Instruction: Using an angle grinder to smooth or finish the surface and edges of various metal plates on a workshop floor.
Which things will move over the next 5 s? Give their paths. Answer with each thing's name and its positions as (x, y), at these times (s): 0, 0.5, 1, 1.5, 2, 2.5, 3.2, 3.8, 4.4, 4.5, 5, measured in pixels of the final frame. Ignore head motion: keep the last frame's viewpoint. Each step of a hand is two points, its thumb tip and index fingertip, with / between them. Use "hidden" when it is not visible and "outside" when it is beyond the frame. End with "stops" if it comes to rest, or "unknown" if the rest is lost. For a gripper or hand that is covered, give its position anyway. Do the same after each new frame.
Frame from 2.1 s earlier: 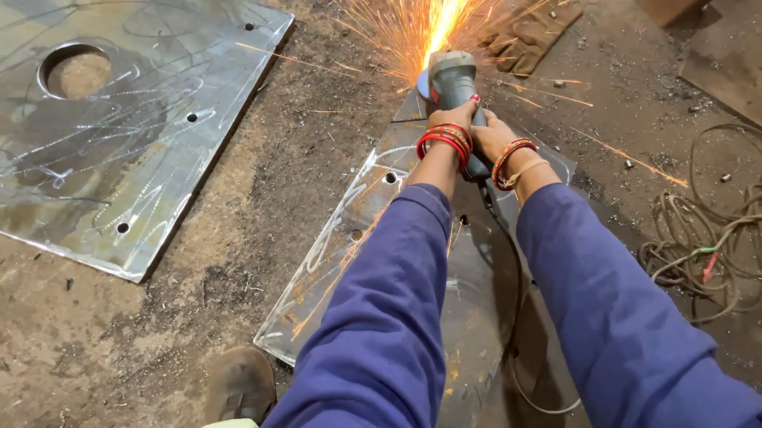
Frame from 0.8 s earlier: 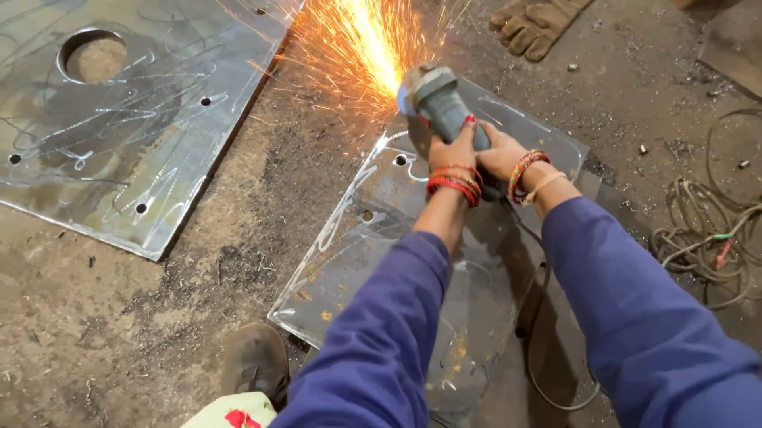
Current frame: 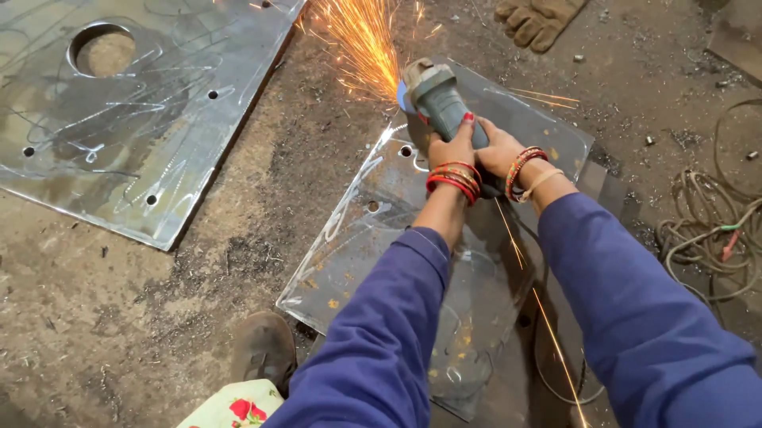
grey-green corded angle grinder: (443, 107) (439, 118) (449, 111) (433, 130) (433, 139) (470, 47) (563, 111) (502, 64) (558, 110) (575, 116) (541, 106)
left hand: (469, 115)/(452, 124) (469, 129)/(450, 141) (474, 119)/(452, 131) (466, 136)/(446, 149) (460, 149)/(444, 156) (492, 54)/(465, 80) (590, 115)/(558, 139) (528, 66)/(502, 92) (585, 116)/(548, 135) (601, 125)/(563, 142) (569, 112)/(535, 133)
right hand: (470, 155)/(476, 115) (470, 168)/(475, 125) (481, 161)/(481, 119) (469, 173)/(470, 126) (470, 191)/(465, 140) (488, 94)/(495, 63) (564, 150)/(579, 137) (507, 101)/(513, 93) (559, 147)/(558, 140) (575, 154)/(572, 147) (550, 138)/(538, 139)

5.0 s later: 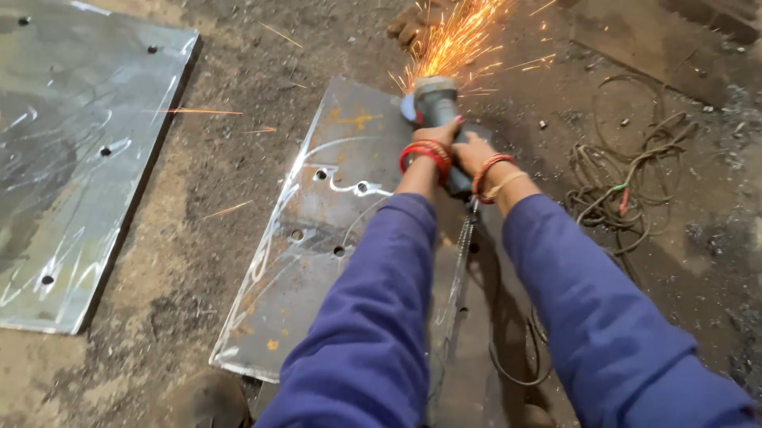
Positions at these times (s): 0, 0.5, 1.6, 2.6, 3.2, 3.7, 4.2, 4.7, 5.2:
grey-green corded angle grinder: (438, 114) (472, 145) (478, 136) (512, 213) (507, 170) (516, 194) (510, 244) (502, 194) (355, 135)
left hand: (463, 118)/(440, 139) (496, 151)/(470, 167) (500, 144)/(476, 162) (535, 226)/(501, 232) (533, 184)/(513, 197) (539, 210)/(508, 216) (537, 262)/(499, 264) (522, 207)/(496, 213) (374, 148)/(368, 158)
right hand: (450, 142)/(442, 144) (480, 178)/(479, 165) (485, 173)/(488, 160) (521, 253)/(521, 240) (517, 203)/(517, 199) (525, 234)/(524, 224) (523, 288)/(521, 269) (505, 233)/(519, 223) (374, 178)/(384, 156)

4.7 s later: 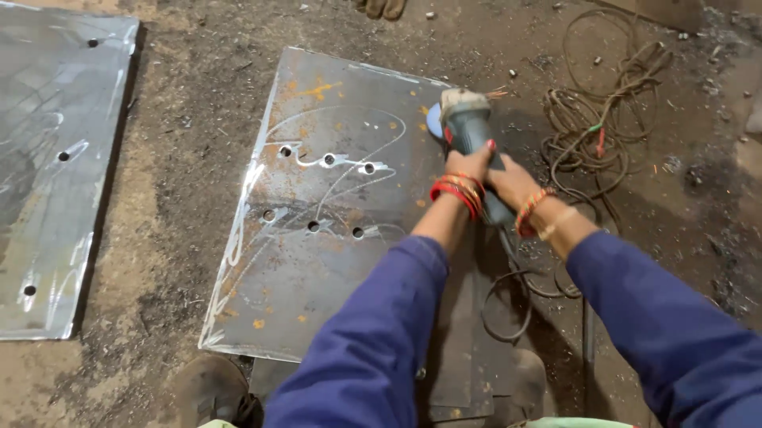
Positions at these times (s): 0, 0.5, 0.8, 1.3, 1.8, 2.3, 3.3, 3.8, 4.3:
grey-green corded angle grinder: (469, 133) (308, 98) (361, 124) (438, 118) (323, 208) (430, 160) (433, 332) hidden hidden
left hand: (489, 142)/(467, 154) (330, 108)/(329, 121) (382, 133)/(375, 145) (458, 132)/(446, 146) (343, 214)/(345, 218) (447, 176)/(437, 184) (467, 345)/(435, 331) outside outside
right hand: (476, 172)/(491, 161) (333, 138)/(342, 115) (390, 170)/(397, 129) (455, 166)/(466, 134) (359, 251)/(362, 198) (452, 217)/(458, 170) (481, 387)/(460, 317) unknown

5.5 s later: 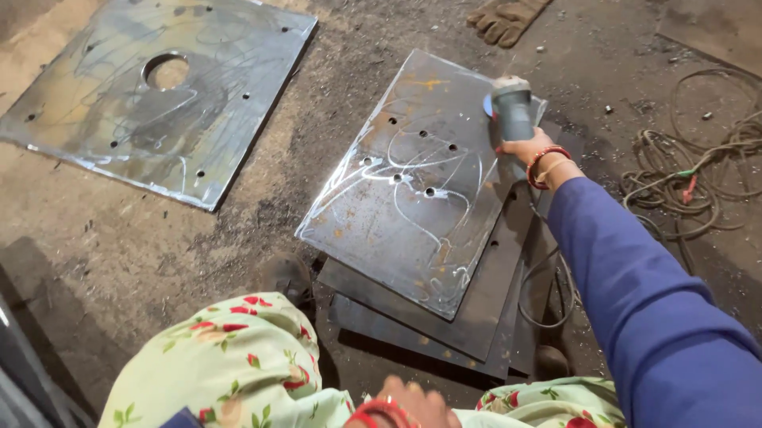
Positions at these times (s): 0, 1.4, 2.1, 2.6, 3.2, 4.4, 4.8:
grey-green corded angle grinder: (514, 118) (399, 234) (483, 270) (420, 238) (477, 218) (477, 189) (432, 175)
left hand: (448, 406)/(440, 394) (428, 244)/(422, 265) (520, 287)/(512, 304) (454, 243)/(449, 262) (502, 233)/(497, 246) (498, 206)/(484, 218) (452, 190)/(441, 208)
right hand: (500, 151)/(514, 138) (423, 280)/(432, 238) (519, 322)/(525, 277) (449, 281)/(457, 242) (481, 263)/(498, 240) (469, 231)/(500, 207) (434, 222)/(457, 190)

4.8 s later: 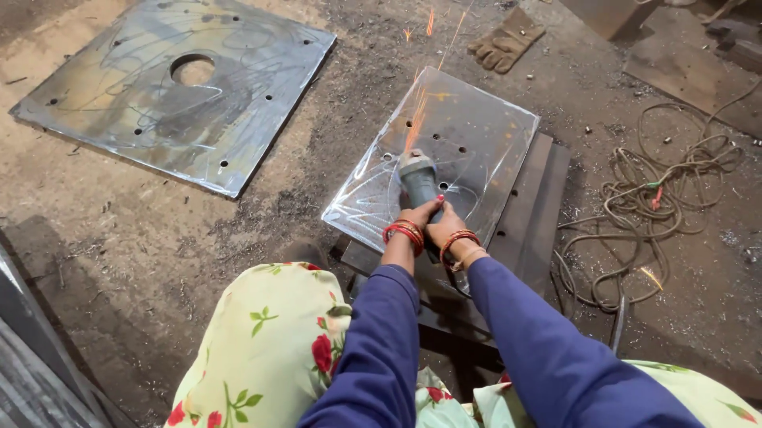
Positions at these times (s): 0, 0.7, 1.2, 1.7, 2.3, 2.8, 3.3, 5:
grey-green corded angle grinder: (420, 187) (418, 205) (466, 206) (413, 177) (453, 154) (413, 139) (440, 140) (462, 241)
left hand: (439, 200)/(427, 218) (440, 219)/(425, 236) (484, 225)/(463, 241) (434, 192)/(416, 214) (468, 169)/(448, 188) (432, 152)/(419, 168) (454, 156)/(437, 177) (464, 246)/(464, 261)
right hand: (424, 227)/(443, 201) (420, 239)/(432, 229) (464, 249)/(484, 229) (424, 215)/(441, 188) (450, 191)/(472, 172) (426, 173)/(438, 151) (442, 176)/(461, 157) (481, 293)/(492, 266)

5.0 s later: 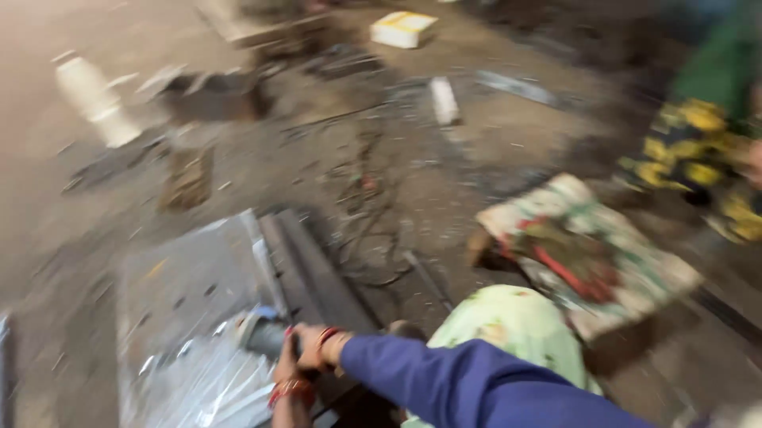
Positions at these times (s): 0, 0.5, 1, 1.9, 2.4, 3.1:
grey-green corded angle grinder: (269, 338) (264, 329) (259, 319) (255, 270) (271, 206) (192, 251)

